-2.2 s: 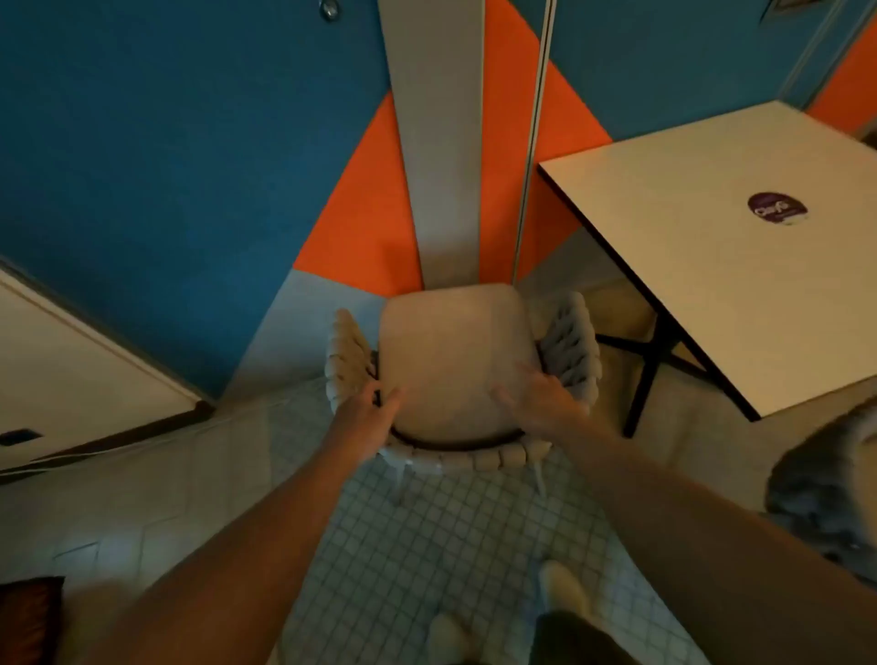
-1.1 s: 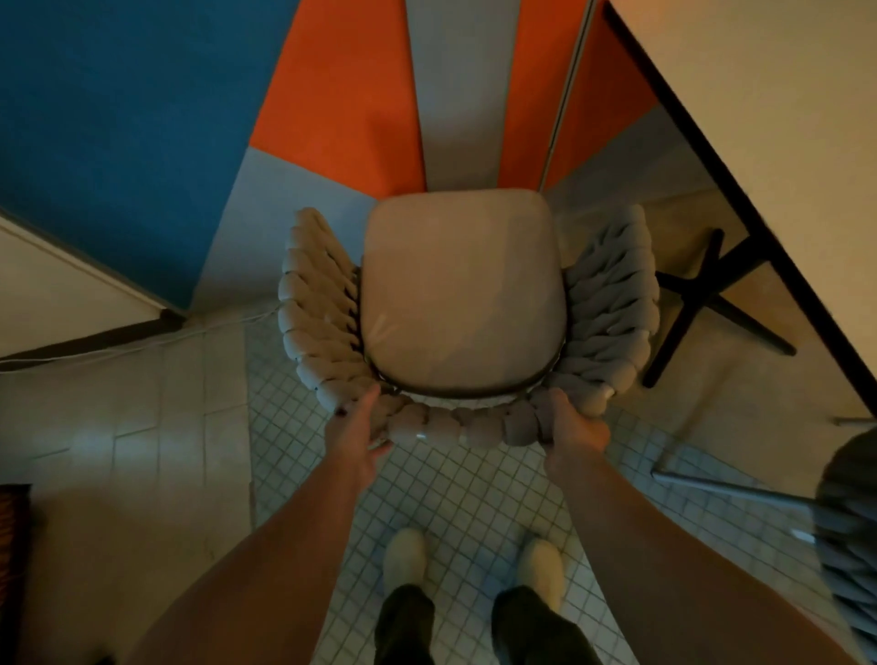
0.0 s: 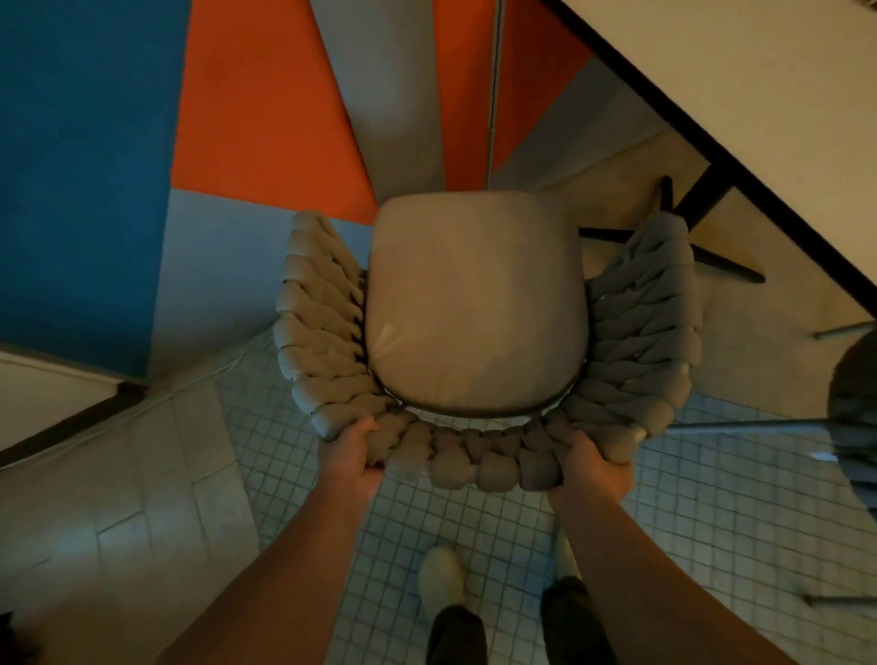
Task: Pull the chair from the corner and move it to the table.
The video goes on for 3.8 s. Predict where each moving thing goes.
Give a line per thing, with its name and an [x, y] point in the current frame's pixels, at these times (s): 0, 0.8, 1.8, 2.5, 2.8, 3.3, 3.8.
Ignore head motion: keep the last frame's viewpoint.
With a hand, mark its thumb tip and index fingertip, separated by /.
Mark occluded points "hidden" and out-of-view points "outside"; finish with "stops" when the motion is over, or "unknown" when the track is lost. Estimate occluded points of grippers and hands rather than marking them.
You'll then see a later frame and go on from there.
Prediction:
gray woven-back chair: [480, 336] [510, 325] [485, 316] [513, 315] [512, 313] [508, 313] [505, 319]
left hand: [381, 424]/[373, 408] [394, 397]/[388, 393] [375, 391]/[377, 373] [377, 340]/[388, 321] [375, 326]/[390, 312] [386, 330]/[375, 296] [372, 326]/[369, 288]
right hand: [564, 428]/[590, 424] [584, 437]/[610, 444] [595, 446]/[609, 459] [565, 471]/[574, 483] [546, 467]/[553, 484] [528, 449]/[553, 473] [514, 452]/[532, 471]

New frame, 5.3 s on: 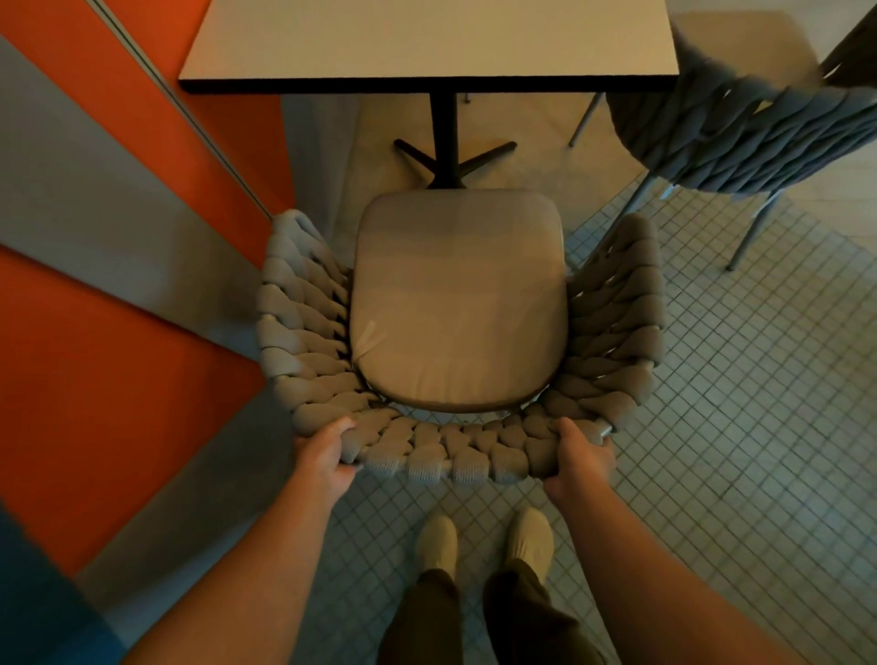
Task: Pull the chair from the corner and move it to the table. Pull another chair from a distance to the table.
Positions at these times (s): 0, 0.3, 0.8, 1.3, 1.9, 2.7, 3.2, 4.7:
gray woven-back chair: [459, 329] [457, 331] [454, 349] [452, 349] [448, 348] [440, 350] [437, 346] [406, 323]
left hand: [359, 419]/[333, 408] [346, 420]/[324, 412] [344, 455]/[317, 442] [341, 452]/[318, 434] [326, 455]/[307, 435] [313, 460]/[293, 443] [309, 480]/[264, 455] [651, 558]/[674, 535]
right hand: [557, 416]/[584, 419] [544, 426]/[567, 423] [539, 454]/[560, 452] [548, 450]/[566, 452] [540, 455]/[555, 455] [526, 459]/[543, 457] [523, 475]/[523, 488] [815, 654]/[834, 613]

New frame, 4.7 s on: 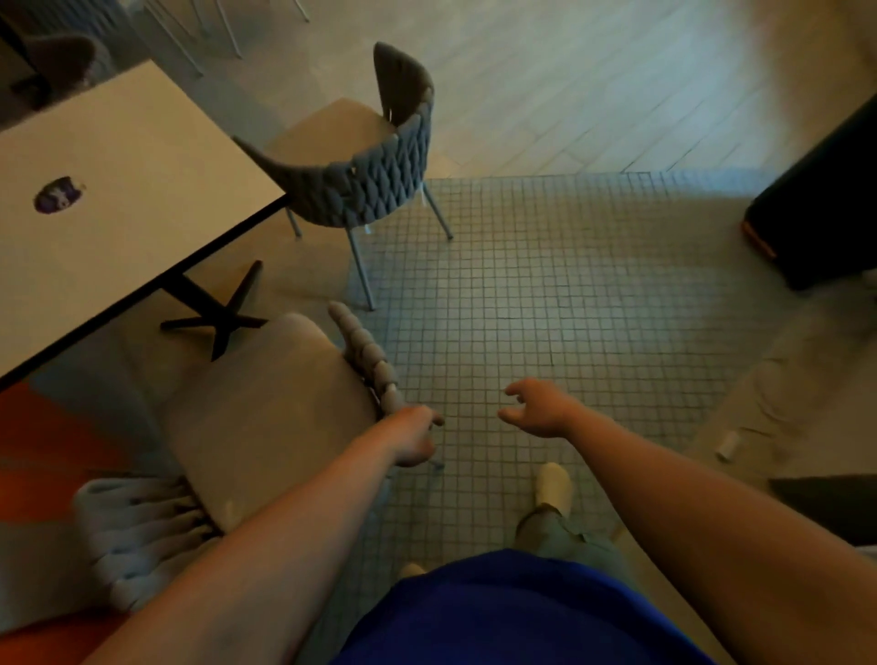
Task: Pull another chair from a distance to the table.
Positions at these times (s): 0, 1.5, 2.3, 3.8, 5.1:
gray woven-back chair: [343, 154] [343, 154] [343, 154] [358, 156] [359, 145]
left hand: [426, 438]/[440, 418] [437, 182]/[433, 181] [408, 144]/[402, 149] [339, 187]/[334, 194] [369, 165]/[361, 176]
right hand: [498, 412]/[509, 388] [470, 139]/[469, 139] [422, 99]/[424, 107] [416, 118]/[425, 123] [414, 84]/[420, 85]

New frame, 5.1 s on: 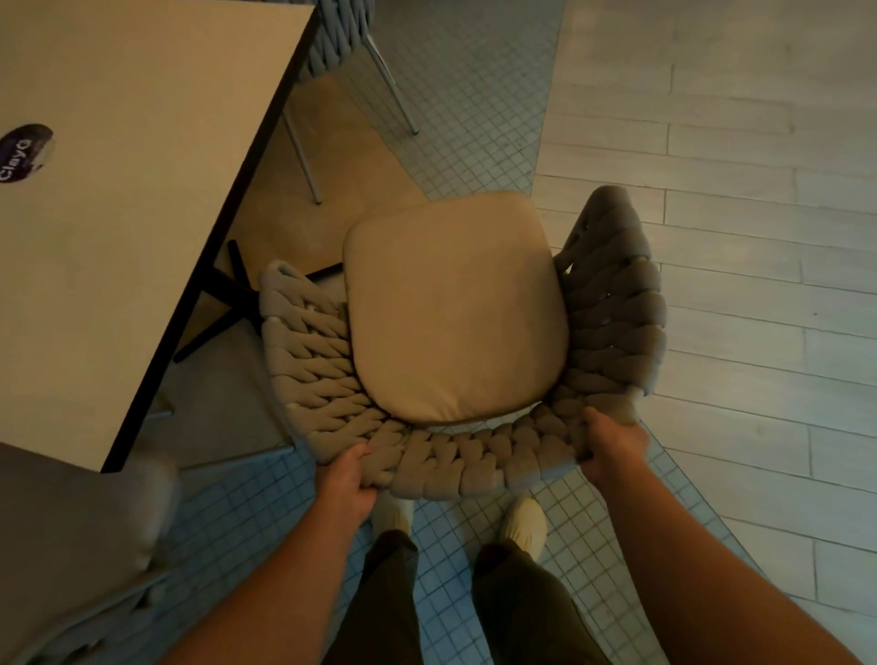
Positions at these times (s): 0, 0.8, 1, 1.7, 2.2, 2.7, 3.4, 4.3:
gray woven-back chair: [460, 340] [461, 341] [463, 343] [477, 341] [486, 327] [493, 323] [492, 322] [493, 314]
left hand: [371, 444]/[362, 430] [372, 445]/[369, 430] [371, 445]/[372, 431] [392, 451]/[391, 440] [429, 449]/[414, 441] [443, 447]/[434, 437] [446, 443]/[433, 438] [477, 448]/[461, 441]
right hand: [575, 410]/[593, 411] [574, 409]/[597, 414] [587, 391]/[598, 406] [612, 381]/[624, 372] [631, 344]/[640, 334] [640, 329]/[646, 322] [640, 321]/[650, 318] [643, 292]/[650, 281]

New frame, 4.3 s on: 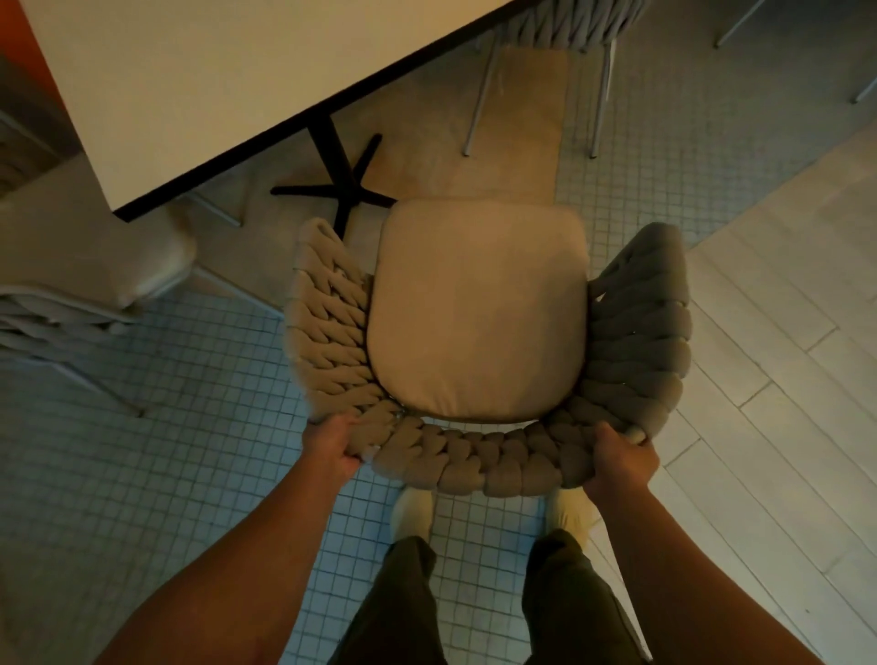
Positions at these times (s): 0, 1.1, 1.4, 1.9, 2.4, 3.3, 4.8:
gray woven-back chair: [480, 340] [489, 320] [486, 323] [497, 320] [507, 317] [540, 285] [531, 313]
left hand: [362, 420]/[360, 406] [427, 441]/[410, 440] [409, 442]/[328, 433] [506, 489]/[455, 441] [521, 475]/[468, 462] [533, 402]/[486, 399] [529, 445]/[489, 444]
right hand: [596, 425]/[617, 424] [630, 339]/[642, 334] [634, 339]/[673, 305] [587, 407]/[618, 395] [614, 411]/[637, 377] [663, 302]/[648, 303] [638, 356]/[663, 336]

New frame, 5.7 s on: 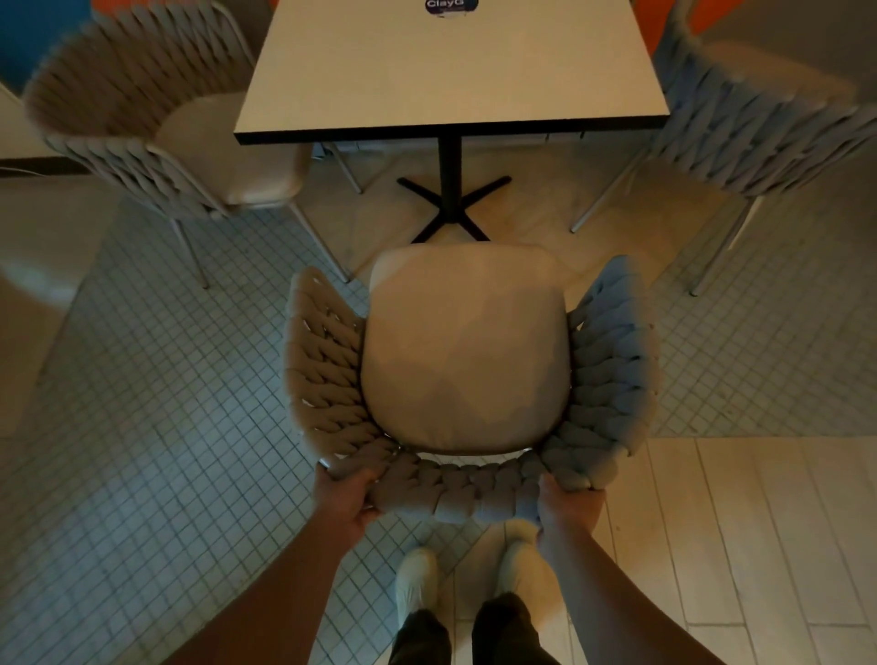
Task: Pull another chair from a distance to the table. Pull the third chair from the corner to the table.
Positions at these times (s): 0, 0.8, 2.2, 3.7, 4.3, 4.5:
gray woven-back chair: [466, 377] [447, 370] [569, 341] hidden hidden hidden
left hand: [382, 477]/[363, 457] [371, 478]/[370, 471] [815, 482]/[792, 450] [807, 36]/[776, 46] [718, 27]/[686, 44] [711, 33]/[683, 50]
right hand: [536, 474]/[576, 478] [548, 487]/[556, 495] outside outside [828, 89]/[820, 127] [816, 94]/[819, 132]

